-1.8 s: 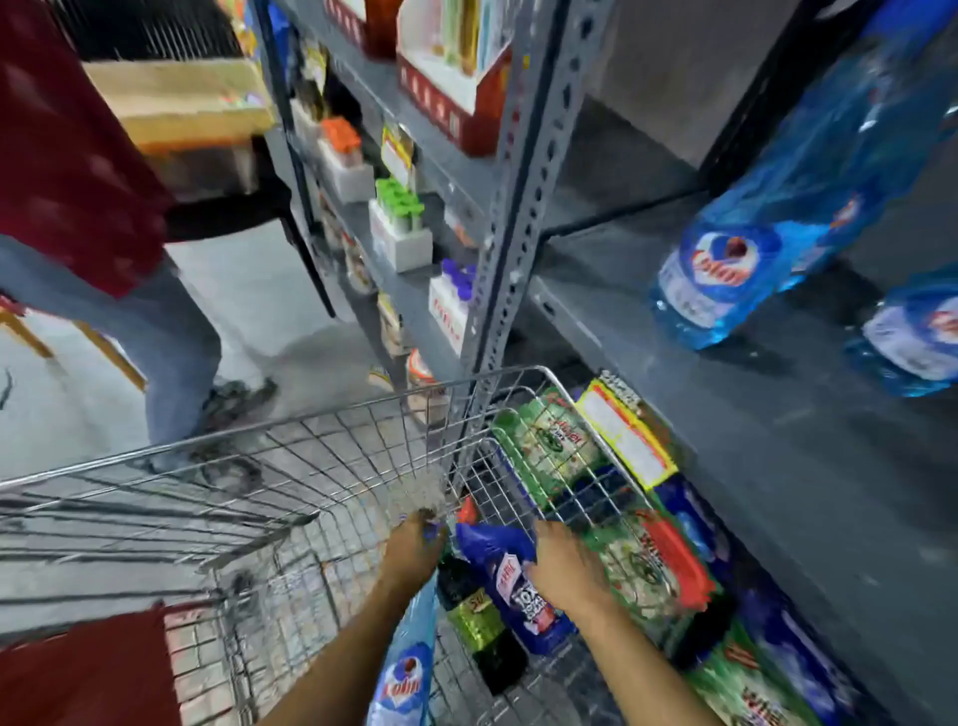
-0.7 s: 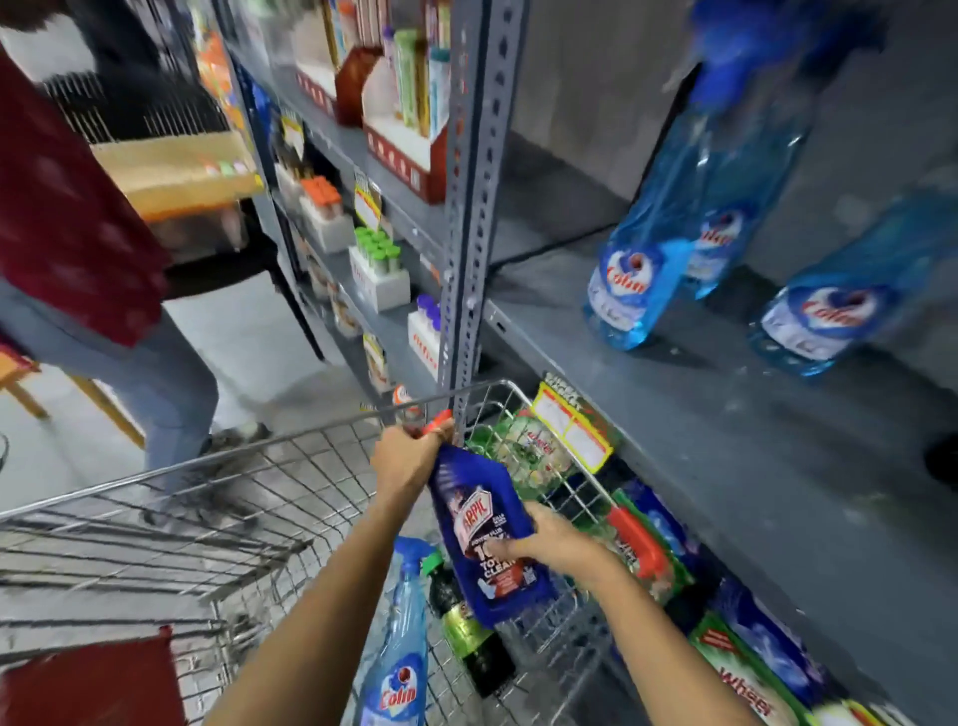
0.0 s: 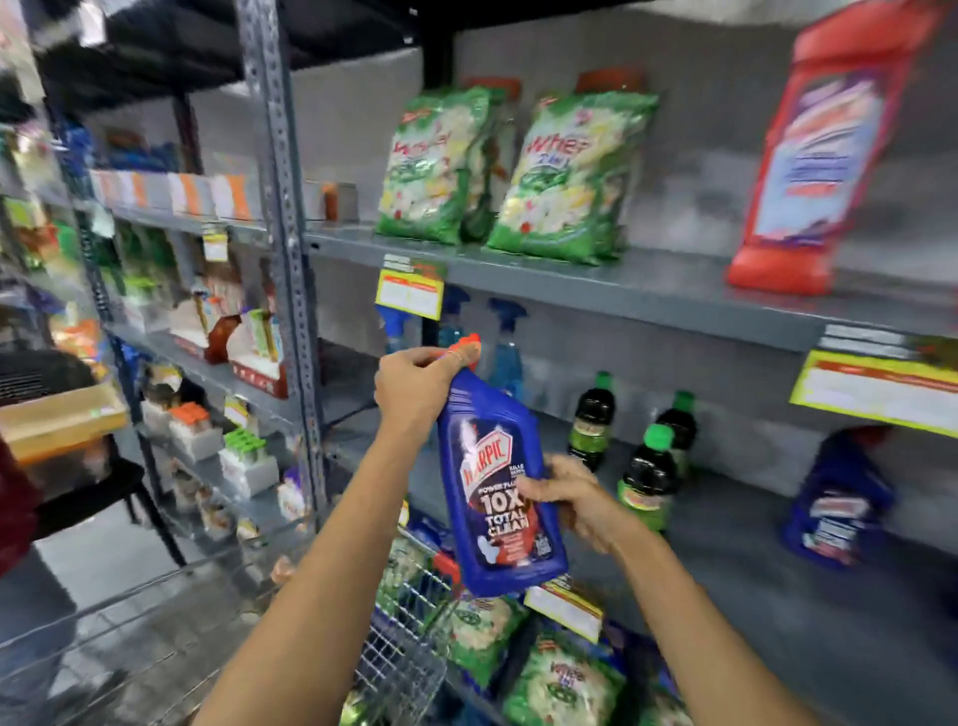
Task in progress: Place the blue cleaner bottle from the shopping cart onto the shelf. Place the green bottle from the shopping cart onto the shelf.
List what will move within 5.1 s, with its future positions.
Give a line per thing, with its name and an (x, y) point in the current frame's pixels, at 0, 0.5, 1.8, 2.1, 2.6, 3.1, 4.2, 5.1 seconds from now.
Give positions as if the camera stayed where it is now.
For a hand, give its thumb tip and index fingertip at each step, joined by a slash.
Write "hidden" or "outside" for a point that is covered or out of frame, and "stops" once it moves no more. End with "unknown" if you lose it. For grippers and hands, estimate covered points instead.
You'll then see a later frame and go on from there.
dark blue Harpic cleaner bottle: (497, 479) (738, 571) (843, 579) stops
dark green Sunny bottle: (355, 708) (355, 708) (355, 708) (355, 708) (355, 708) (359, 717) (436, 498) (557, 475)
left hand: (478, 341)/(468, 357) (771, 449)/(751, 447) (584, 491)/(579, 495) (396, 545)/(398, 548) (314, 659)/(312, 677) (330, 667)/(317, 685) (427, 413)/(437, 405) (561, 431)/(574, 415)
right hand: (509, 499)/(498, 483) (764, 582)/(765, 558) (625, 570)/(626, 575) (450, 587)/(445, 583) (359, 651)/(363, 659) (362, 715)/(362, 710) (431, 558)/(413, 531) (545, 508)/(569, 489)

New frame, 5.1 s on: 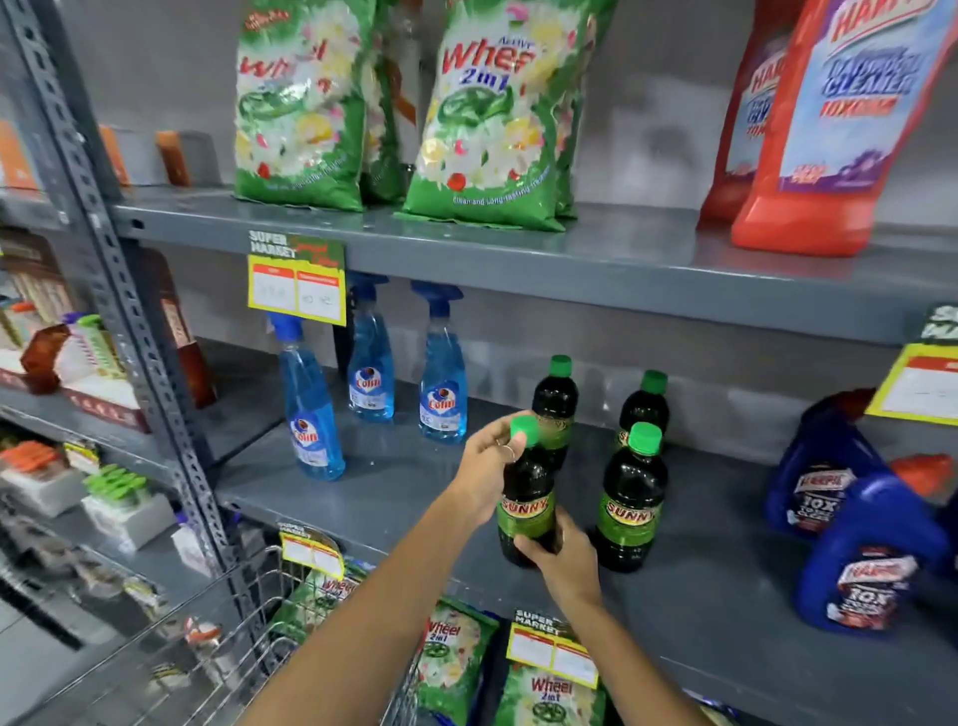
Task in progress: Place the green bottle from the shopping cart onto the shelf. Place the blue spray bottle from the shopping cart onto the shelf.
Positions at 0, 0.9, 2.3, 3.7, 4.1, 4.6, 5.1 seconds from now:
dark green Sunny bottle: (525, 497) (537, 462) stops
blue Colin spray bottle: hidden hidden outside (298, 666) (379, 551) (412, 456) (403, 423)
left hand: (526, 444)/(538, 420) (462, 461)/(469, 445) outside (279, 495)/(261, 552) (379, 448)/(364, 476) (415, 421)/(411, 406) (387, 418)/(382, 401)
right hand: (515, 537)/(538, 505) (483, 533)/(499, 522) outside outside (396, 651)/(379, 590) (399, 519)/(415, 498) (398, 487)/(417, 458)

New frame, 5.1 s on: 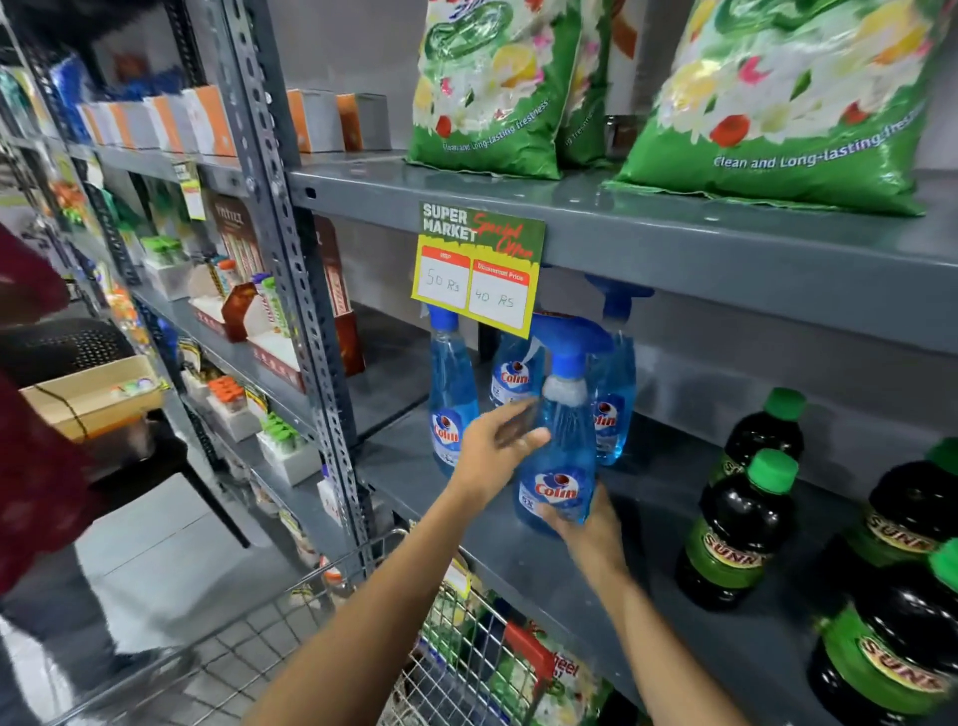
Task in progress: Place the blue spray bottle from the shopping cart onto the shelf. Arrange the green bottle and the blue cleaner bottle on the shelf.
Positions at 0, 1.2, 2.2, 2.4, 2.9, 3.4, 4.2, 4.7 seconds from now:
dark green Sunny bottle: (735, 533) (735, 533) (733, 541) (735, 547) stops
blue Colin spray bottle: (558, 445) (545, 459) stops
left hand: (540, 436)/(535, 412) (529, 487)/(517, 484) (747, 607)/(702, 560) (748, 619)/(703, 568) (906, 714)/(872, 674) outside outside outside
right hand: (540, 514)/(563, 482) (619, 563)/(633, 539) (812, 660)/(930, 669) (810, 660)/(933, 670) outside outside outside outside

